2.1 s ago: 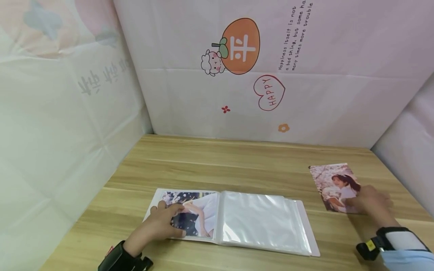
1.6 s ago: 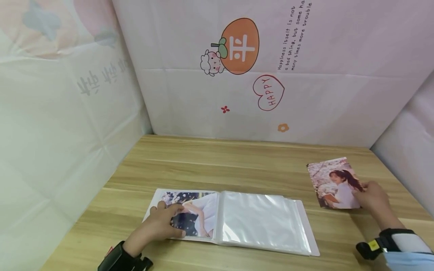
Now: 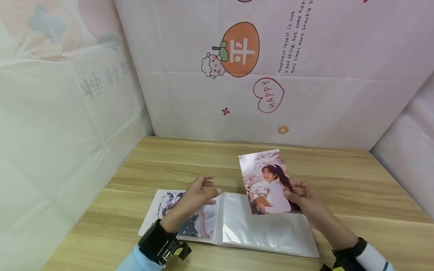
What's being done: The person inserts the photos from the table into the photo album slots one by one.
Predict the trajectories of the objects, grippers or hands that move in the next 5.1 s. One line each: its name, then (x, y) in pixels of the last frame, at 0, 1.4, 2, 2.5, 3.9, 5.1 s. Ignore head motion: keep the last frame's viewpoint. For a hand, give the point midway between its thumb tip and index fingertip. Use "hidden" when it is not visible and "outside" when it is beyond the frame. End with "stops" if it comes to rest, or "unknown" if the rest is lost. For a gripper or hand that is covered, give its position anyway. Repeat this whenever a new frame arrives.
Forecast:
pink photo of a girl with cherry blossoms: (268, 183) (240, 195) (233, 195) (231, 197) (197, 196) (195, 194)
left hand: (222, 183) (219, 180) (213, 181) (211, 182) (179, 189) (178, 189)
right hand: (291, 189) (269, 197) (293, 205) (308, 228) stops

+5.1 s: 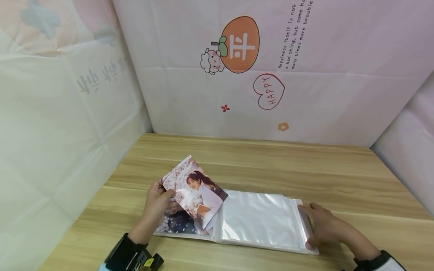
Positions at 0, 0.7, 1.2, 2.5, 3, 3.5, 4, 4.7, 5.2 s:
pink photo of a girl with cherry blossoms: (195, 192) (200, 202) (200, 202) (211, 210) (216, 212) (227, 214) (239, 216) (251, 217) (258, 217)
left hand: (177, 187) (177, 192) (178, 197) (185, 204) (190, 208) (201, 212) (212, 215) (222, 218) (228, 220)

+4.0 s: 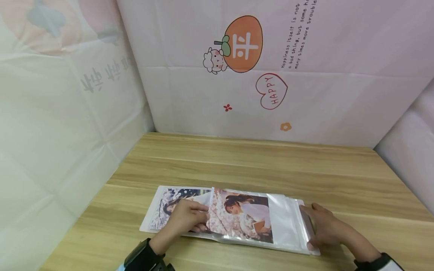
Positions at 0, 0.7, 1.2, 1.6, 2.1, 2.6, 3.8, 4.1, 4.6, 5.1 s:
pink photo of a girl with cherry blossoms: (240, 215) (253, 217) (260, 217) stops
white photo album with pink elephant cover: (230, 218) (230, 218) (230, 218) (230, 218) (230, 218) (230, 218) (229, 215) (229, 215) (230, 213) (236, 210)
left hand: (213, 214) (224, 218) (229, 219) (224, 214) (179, 197) (163, 200) (146, 200) (147, 203) (156, 197) (189, 194)

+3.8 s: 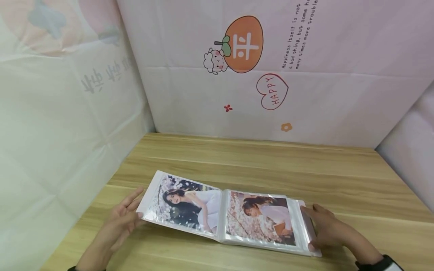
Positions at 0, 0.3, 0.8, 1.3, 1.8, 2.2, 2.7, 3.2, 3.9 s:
white photo album with pink elephant cover: (229, 216) (229, 215) (230, 214) (236, 210) (249, 212) (259, 214) (266, 209) (270, 217) (270, 219)
left hand: (147, 201) (147, 204) (156, 198) (189, 195) (213, 201) (223, 207) (238, 225) (242, 241) (244, 242)

